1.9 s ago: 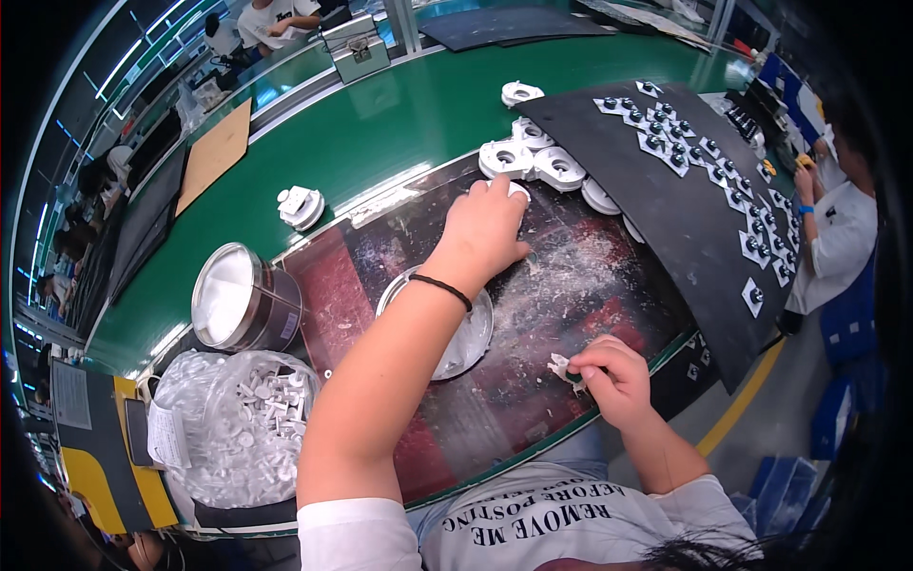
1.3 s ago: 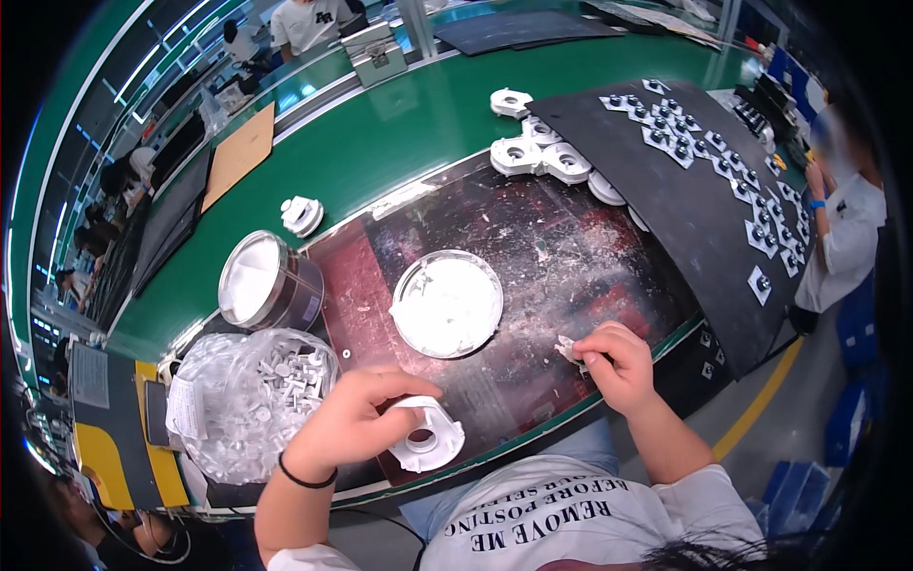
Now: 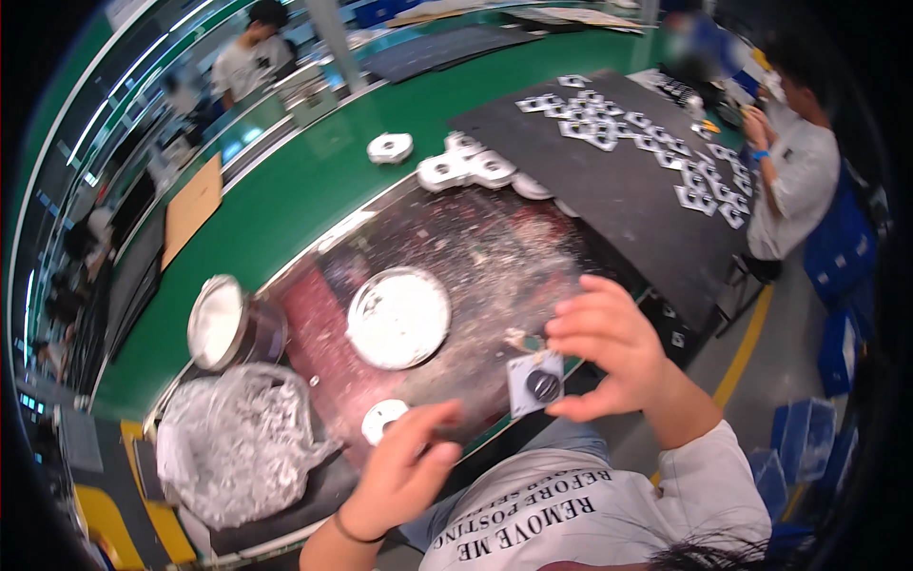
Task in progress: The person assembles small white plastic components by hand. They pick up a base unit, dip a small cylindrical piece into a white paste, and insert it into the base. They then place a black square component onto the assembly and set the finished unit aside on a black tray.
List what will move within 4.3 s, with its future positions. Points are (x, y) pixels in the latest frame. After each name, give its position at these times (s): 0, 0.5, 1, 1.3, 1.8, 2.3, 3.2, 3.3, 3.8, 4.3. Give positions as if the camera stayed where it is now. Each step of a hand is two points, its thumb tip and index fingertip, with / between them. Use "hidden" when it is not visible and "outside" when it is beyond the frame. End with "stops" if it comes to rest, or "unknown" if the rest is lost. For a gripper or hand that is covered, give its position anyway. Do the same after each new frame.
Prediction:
square plate with black knob: (536, 384) (441, 476) (390, 435) (397, 433) stops
white round plastic base: (389, 147) (389, 147) (389, 147) (389, 147) (389, 147) (389, 147) (324, 208) (336, 198) (379, 194) (466, 192)
left hand: (443, 443)/(446, 415) (438, 477)/(463, 456) (443, 463)/(360, 412) (439, 454)/(366, 410) (438, 455)/(365, 412) (439, 457)/(357, 412) (440, 472)/(360, 417) (435, 473)/(359, 420) (381, 483)/(334, 444) (293, 402)/(281, 388)
right hand: (557, 395)/(562, 343) (477, 499)/(428, 469) (421, 453)/(392, 438) (433, 452)/(401, 439) (429, 452)/(401, 441) (433, 447)/(407, 440) (296, 230)/(296, 223) (308, 223)/(306, 217) (359, 221)/(351, 189) (450, 232)/(446, 201)

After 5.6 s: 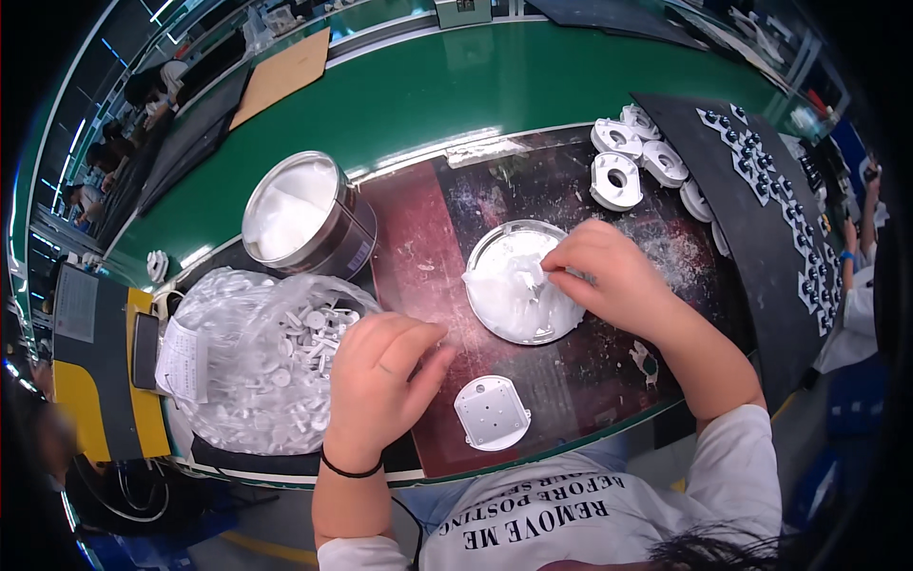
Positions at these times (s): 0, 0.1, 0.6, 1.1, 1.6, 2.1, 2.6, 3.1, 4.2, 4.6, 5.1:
small white gear pin: (534, 281) (530, 286) (530, 285) (532, 301) (522, 347) (524, 275) (523, 278) (554, 237) (569, 224) (574, 228) (511, 347)
left hand: (446, 355)/(437, 335) (452, 361)/(443, 342) (454, 365)/(447, 344) (445, 365)/(438, 346) (470, 460)/(444, 410) (475, 447)/(446, 392) (475, 448)/(446, 396) (472, 446)/(443, 395) (469, 445)/(440, 392) (471, 446)/(443, 394) (497, 456)/(447, 380)
right hand: (557, 284)/(551, 272) (551, 286)/(547, 276) (547, 292)/(542, 282) (546, 310)/(539, 299) (524, 364)/(510, 349) (541, 280)/(537, 270) (540, 285)/(535, 275) (568, 251)/(564, 238) (581, 225)/(576, 216) (576, 247)/(562, 236) (515, 363)/(496, 347)

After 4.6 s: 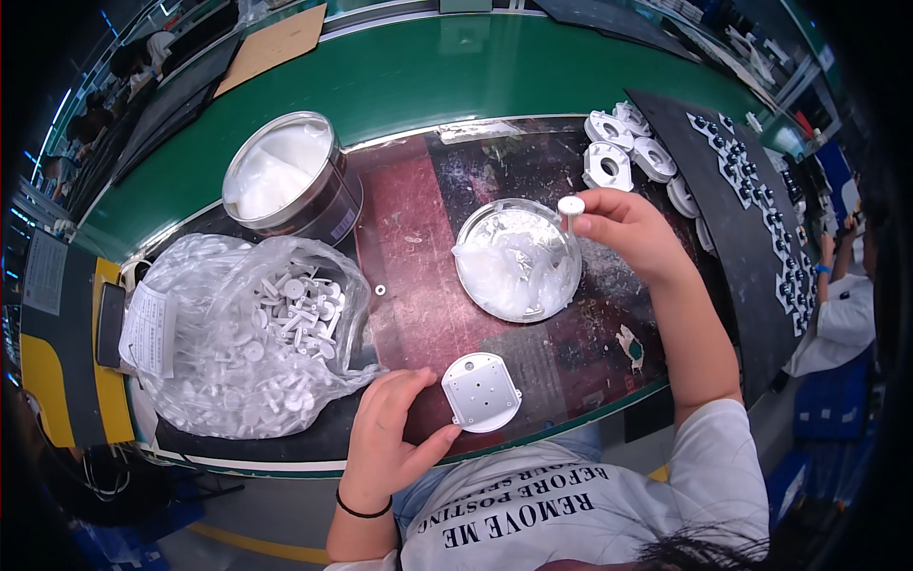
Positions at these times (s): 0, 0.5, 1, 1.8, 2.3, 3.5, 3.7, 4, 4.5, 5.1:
white round plastic base: (481, 393) (481, 393) (484, 394) (486, 392) (488, 391) (487, 387) (485, 386) (480, 329) (391, 102) (350, 110)
square plate with black knob: (481, 394) (481, 394) (483, 395) (485, 394) (487, 393) (486, 390) (484, 388) (479, 328) (390, 95) (348, 102)
small white gear pin: (571, 207) (510, 320) (489, 351) (495, 354) (496, 357) (480, 359) (476, 359) (462, 287) (374, 87) (334, 95)
left hand: (456, 429)/(429, 371) (483, 440)/(436, 356) (483, 433)/(447, 360) (483, 433)/(447, 359) (483, 433)/(447, 357) (481, 432)/(440, 357) (488, 430)/(445, 351) (497, 376)/(451, 265) (414, 109)/(366, 72) (507, 196)/(499, 89)
right hand: (573, 225)/(557, 215) (511, 338)/(489, 322) (487, 363)/(472, 348) (492, 366)/(476, 353) (493, 365)/(477, 355) (540, 337)/(502, 309) (581, 287)/(545, 262) (630, 231)/(611, 211) (654, 175)/(641, 162) (601, 195)/(601, 165)

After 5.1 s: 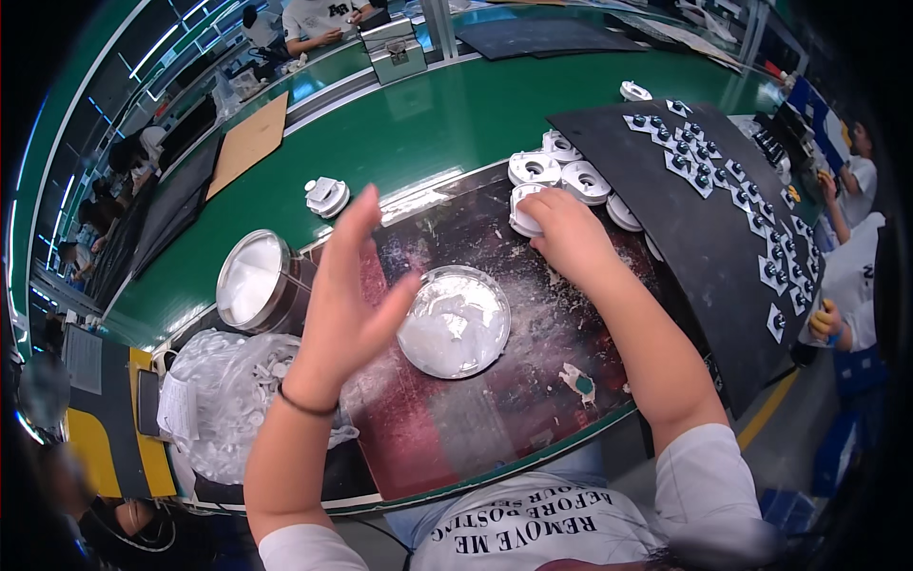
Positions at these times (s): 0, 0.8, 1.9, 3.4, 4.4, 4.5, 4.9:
white round plastic base: (529, 210) (407, 433) (421, 440) stops
large black tray sheet: (699, 228) (699, 228) (699, 228) (714, 255) (722, 223) (722, 215) (724, 200)
left hand: (407, 279)/(369, 195) (404, 476)/(354, 438) (445, 480)/(383, 410) (400, 469)/(350, 417) (404, 473)/(354, 421) (400, 475)/(349, 423) (422, 257)/(422, 202)
right hand: (534, 235)/(526, 207) (429, 426)/(403, 387) (513, 471)/(506, 440) (740, 413)/(730, 384) (773, 411)/(770, 371) (779, 406)/(776, 368) (789, 393)/(784, 362)

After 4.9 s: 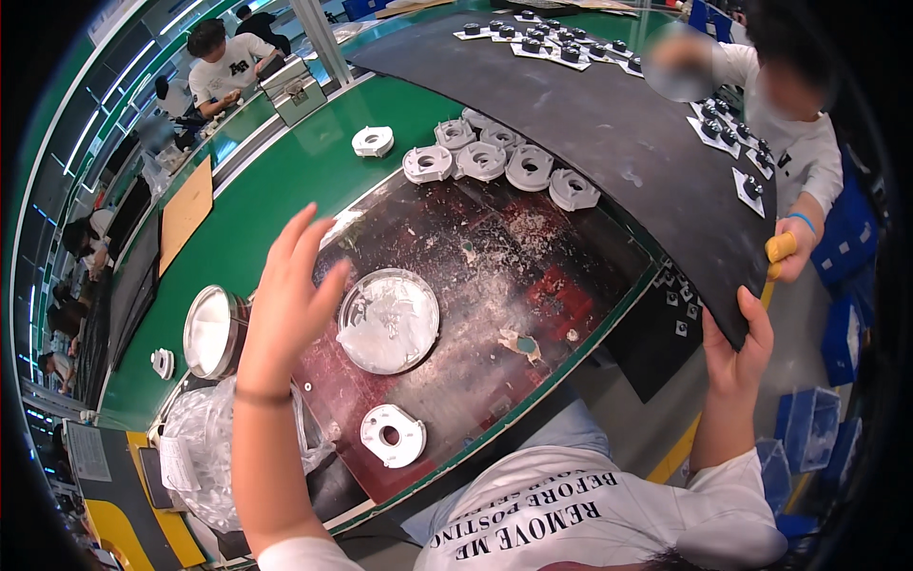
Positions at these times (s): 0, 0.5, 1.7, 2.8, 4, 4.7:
large black tray sheet: (613, 128) (620, 134) (621, 176) (594, 168) stops
white round plastic base: (372, 141) (358, 154) (335, 229) (362, 232) (431, 215) (431, 215)
square plate with black knob: (710, 130) (710, 130) (710, 130) (710, 130) (710, 130) (654, 214)
left hand: (340, 271)/(327, 224) (342, 181)/(349, 151) (326, 273)/(331, 232) (361, 281)/(365, 235) (373, 538)/(321, 508) (387, 514)/(335, 477)
right hand: (747, 291)/(732, 263) (749, 291)/(733, 258) (691, 303)/(679, 271) (667, 382)/(608, 355) (697, 417)/(685, 385) (660, 240)/(662, 210)

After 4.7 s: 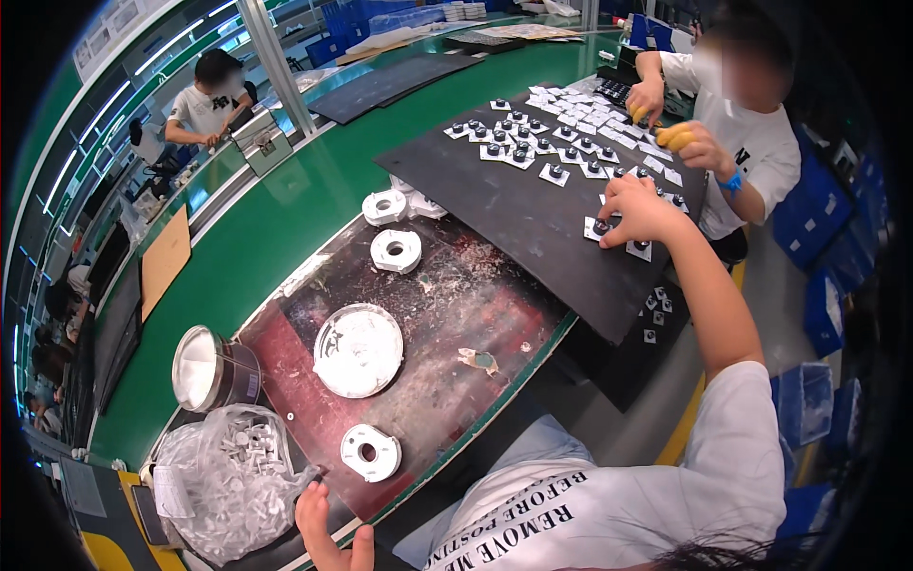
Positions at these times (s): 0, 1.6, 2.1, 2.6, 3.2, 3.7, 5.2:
square plate with black knob: (599, 228) (365, 463) (370, 453) stops
left hand: (373, 522)/(321, 488) (401, 488)/(355, 471) (423, 473)/(335, 438) (423, 474)/(335, 436) (399, 482)/(319, 444) (265, 444)/(259, 442) (363, 489)/(352, 484)
right hand: (605, 250)/(606, 224) (406, 466)/(356, 450) (412, 465)/(374, 447) (408, 465)/(376, 452) (417, 464)/(381, 432) (445, 423)/(428, 398) (424, 330)/(421, 323)

